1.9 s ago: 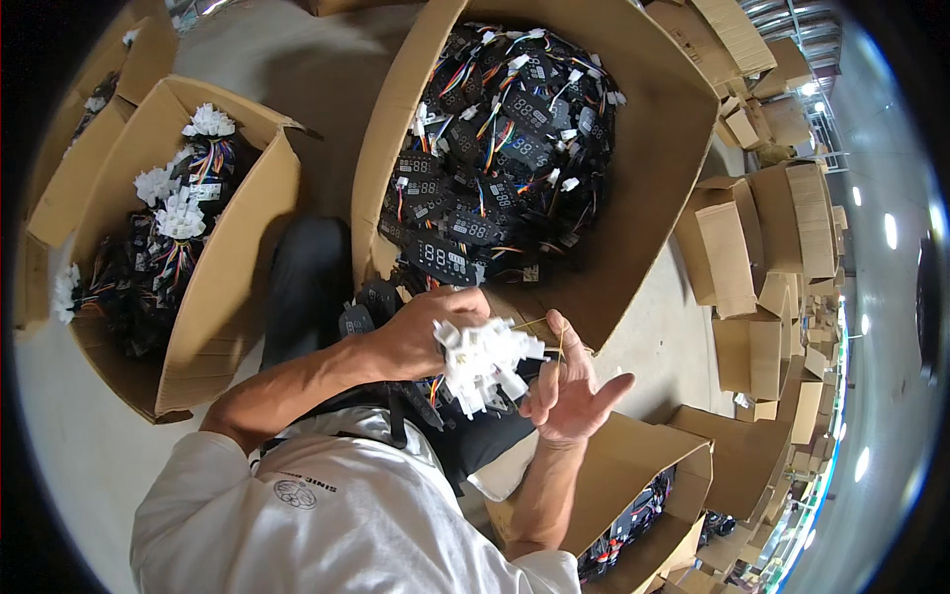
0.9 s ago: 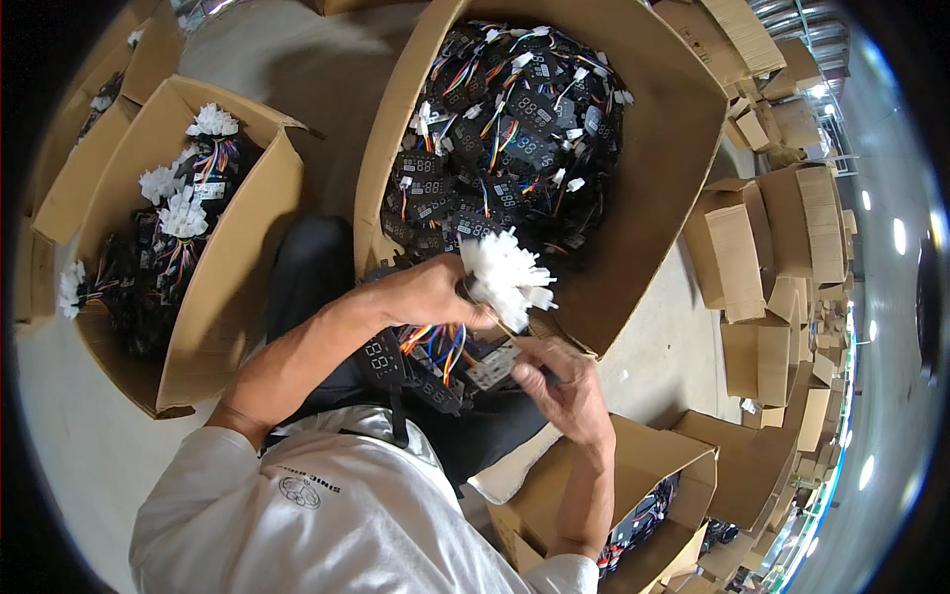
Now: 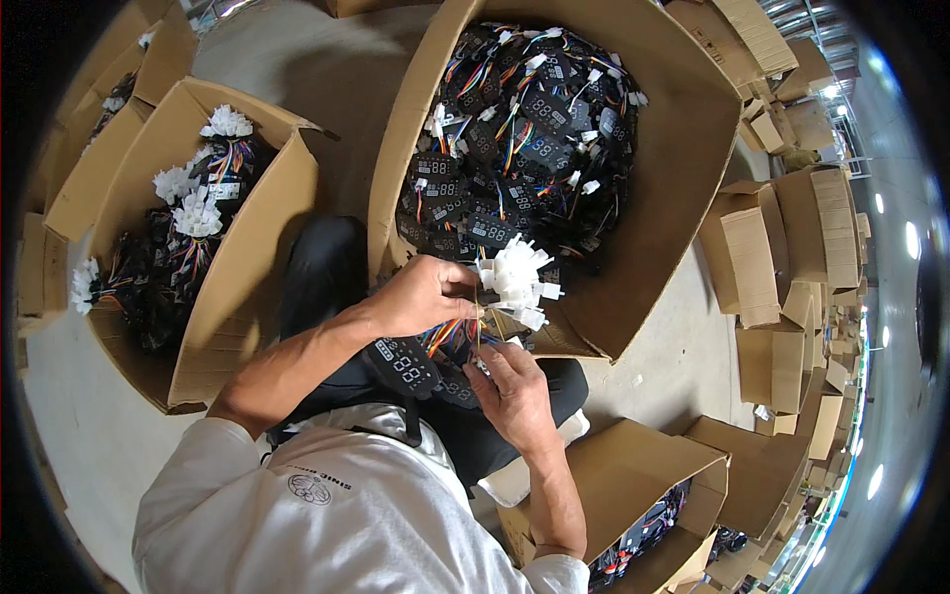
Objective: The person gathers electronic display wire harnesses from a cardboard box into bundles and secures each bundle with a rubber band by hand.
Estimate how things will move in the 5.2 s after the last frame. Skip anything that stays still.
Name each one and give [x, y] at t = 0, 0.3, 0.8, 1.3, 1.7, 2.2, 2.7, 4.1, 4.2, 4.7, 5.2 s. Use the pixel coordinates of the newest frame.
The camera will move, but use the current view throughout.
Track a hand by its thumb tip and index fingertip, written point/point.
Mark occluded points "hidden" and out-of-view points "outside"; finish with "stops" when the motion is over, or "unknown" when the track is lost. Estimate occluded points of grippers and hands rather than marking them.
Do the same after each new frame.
bundle of display wire harnesses with white connectors: [475, 315] [475, 322] [456, 284] [482, 303] [482, 345] [473, 311] [477, 310] [441, 307] [433, 307] [429, 325] [423, 317]
thin yellow rubber band: [478, 324] [483, 322] [501, 315] [561, 312] [569, 340] [494, 355] hidden hidden hidden hidden hidden
left hand: [477, 315]/[486, 294] [483, 336]/[505, 293] [469, 262]/[476, 261] [483, 309]/[501, 270] [477, 356]/[502, 330] [503, 324]/[492, 305] [480, 326]/[489, 297] [445, 336]/[457, 289] [442, 329]/[455, 287] [427, 337]/[444, 291] [424, 326]/[440, 275]
right hand: [478, 368]/[483, 351] [478, 354]/[480, 339] [546, 373]/[546, 392] [654, 363]/[604, 306] [662, 366]/[559, 301] [455, 474]/[487, 361] [444, 338]/[470, 327] [444, 375]/[463, 358] [429, 380]/[450, 361] [456, 354]/[494, 317] [456, 368]/[478, 354]

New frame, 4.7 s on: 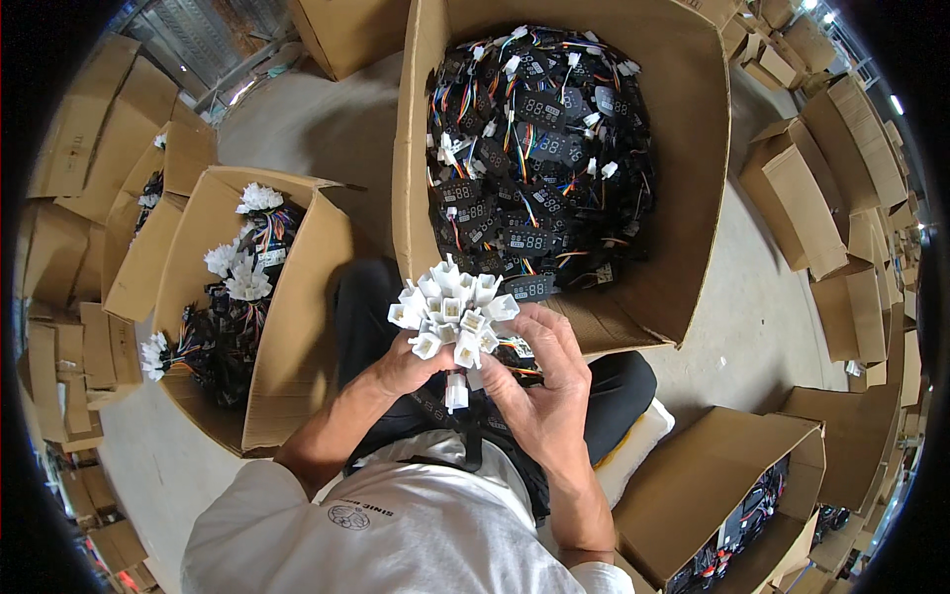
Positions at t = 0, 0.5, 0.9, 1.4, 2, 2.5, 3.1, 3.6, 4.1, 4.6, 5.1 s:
bundle of display wire harnesses with white connectors: [457, 339] [454, 333] [462, 334] [469, 348] [480, 363] [488, 369] [487, 361] [494, 355] [504, 365] [509, 367] [314, 217]
left hand: [464, 352]/[474, 304] [458, 341]/[468, 291] [468, 345]/[481, 307] [491, 358]/[502, 322] [505, 375]/[515, 345] [512, 382]/[524, 349] [518, 377]/[534, 342] [507, 391]/[527, 323] [509, 391]/[530, 336] [521, 403]/[530, 356] [284, 237]/[259, 200]
right hand: [479, 360]/[510, 317] [488, 376]/[503, 357] [451, 381]/[493, 335] [495, 385]/[512, 363] [511, 364]/[531, 333] [515, 362]/[523, 329] [474, 405]/[506, 345] [511, 380]/[516, 357] [518, 378]/[522, 357] [519, 373]/[518, 328] [619, 316]/[616, 305]

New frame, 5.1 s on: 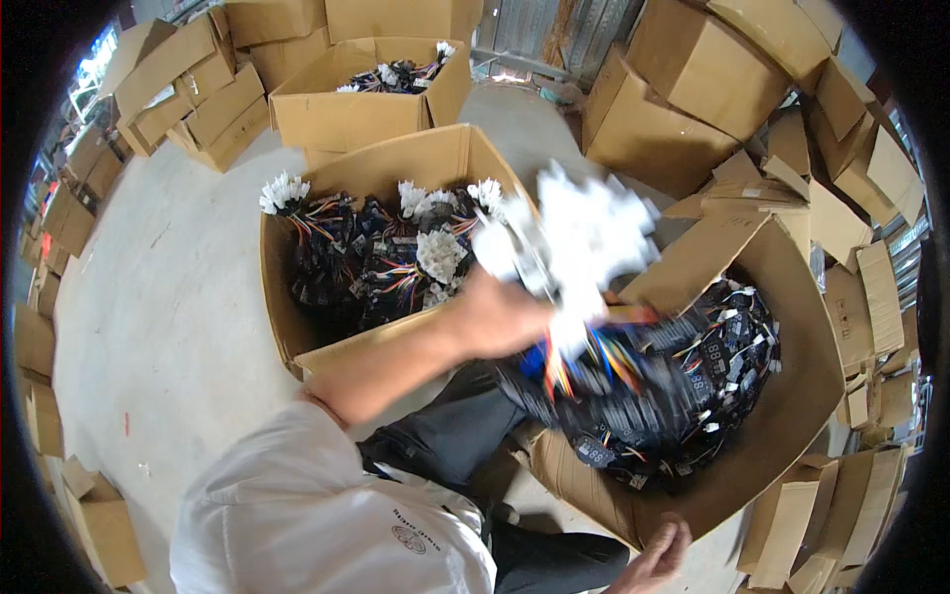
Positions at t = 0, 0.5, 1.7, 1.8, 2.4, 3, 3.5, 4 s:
bundle of display wire harnesses with white connectors: [582, 312] [439, 183] [466, 172] stops
bundle of display wire harnesses with white connectors: hidden hidden hidden [702, 430] [724, 450] [680, 446] [678, 445] [668, 467]
left hand: [580, 321]/[587, 276] [456, 133]/[450, 131] [660, 532]/[661, 519] [650, 509]/[653, 496] [684, 483]/[686, 473] [706, 465]/[700, 467] [698, 464]/[698, 452] [689, 483]/[693, 477]
right hand: [671, 527]/[669, 518] [596, 515]/[601, 507] [675, 447]/[692, 449] [693, 425]/[716, 427] [748, 457]/[735, 461] [761, 439]/[744, 436] [769, 351]/[776, 344] [777, 393]/[778, 406]

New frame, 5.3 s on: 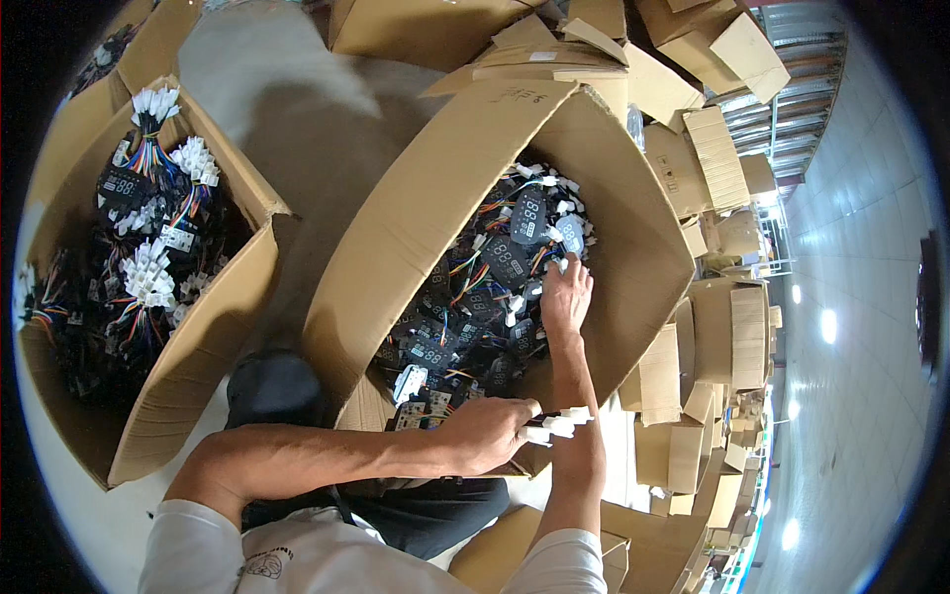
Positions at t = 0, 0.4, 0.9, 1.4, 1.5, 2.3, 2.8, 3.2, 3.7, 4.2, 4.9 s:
bundle of display wire harnesses with white connectors: [505, 420] [507, 416] [513, 421] [502, 421] [494, 415] [505, 423] [495, 453] [505, 436] [503, 429] [497, 438] [486, 441]
left hand: [524, 429]/[526, 424] [530, 419]/[526, 416] [540, 424]/[553, 396] [518, 427]/[514, 421] [513, 426]/[509, 420] [543, 425]/[562, 388] [521, 479]/[529, 468] [534, 464]/[538, 449] [529, 438]/[543, 422] [523, 458]/[530, 446] [515, 460]/[523, 446]
right hand: [550, 279]/[553, 262] [518, 285]/[530, 289] [563, 388]/[565, 378] [574, 296]/[592, 287] [558, 276]/[577, 269] [584, 414]/[589, 404] [547, 319]/[560, 299] [556, 309]/[560, 304] [603, 408]/[610, 399] [546, 357]/[536, 358] [462, 272]/[470, 281]

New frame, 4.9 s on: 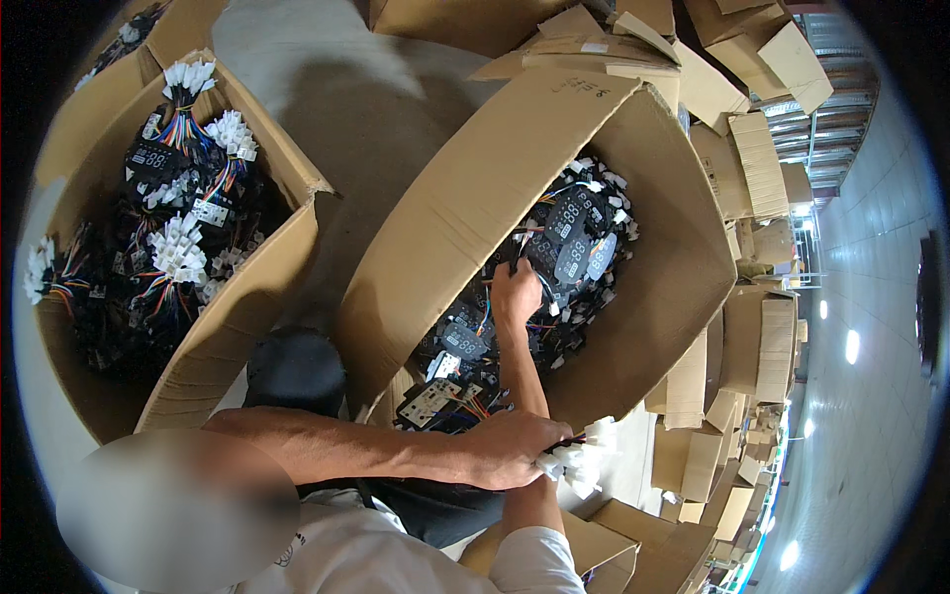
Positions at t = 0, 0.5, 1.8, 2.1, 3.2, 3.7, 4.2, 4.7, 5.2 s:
bundle of display wire harnesses with white connectors: [522, 438] [529, 407] [521, 415] [530, 419] [532, 418] [524, 442] [524, 400] [513, 314] [541, 394]
left hand: [550, 460]/[558, 446] [561, 422]/[568, 401] [551, 433]/[551, 415] [556, 434]/[558, 416] [558, 442]/[570, 421] [547, 473]/[552, 450] [561, 428]/[571, 405] [553, 319]/[552, 302] [569, 386]/[587, 364]
right hand: [506, 262]/[514, 271] [600, 384]/[595, 382] [569, 182]/[614, 201] [593, 229]/[613, 233] [581, 429]/[583, 372] [541, 310]/[548, 299] [532, 269]/[544, 273] [643, 368]/[643, 363] [584, 400]/[587, 388]

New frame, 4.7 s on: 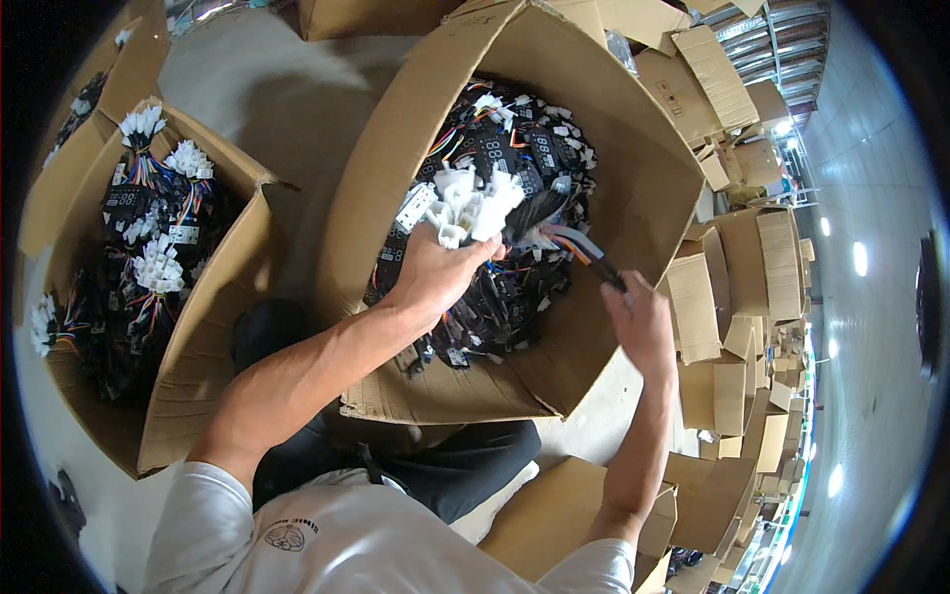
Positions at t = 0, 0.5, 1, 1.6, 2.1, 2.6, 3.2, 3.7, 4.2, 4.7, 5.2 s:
bundle of display wire harnesses with white connectors: [457, 245] [493, 315] [470, 319] [443, 255] [430, 242] [454, 268] [473, 281] [451, 292] [446, 292] [452, 308] [459, 292]
single display wire harness: hidden hidden hidden [603, 329] [528, 355] [526, 335] [522, 294] hidden hidden hidden hidden
left hand: [498, 240]/[495, 225] [524, 302]/[541, 277] [506, 314]/[511, 292] [475, 250]/[474, 215] [460, 233]/[450, 199] [497, 268]/[489, 241] [499, 288]/[509, 253] [479, 302]/[488, 260] [466, 303]/[469, 265] [470, 322]/[483, 292] [479, 313]/[485, 275]
right hand: [616, 277]/[616, 274] [540, 311]/[544, 300] [565, 347]/[559, 309] [620, 360]/[629, 339] [551, 331]/[531, 342] [530, 337]/[524, 337] [507, 296]/[512, 290] [486, 304]/[507, 273] [538, 287]/[550, 284] [529, 271]/[538, 268] [548, 306]/[554, 303]

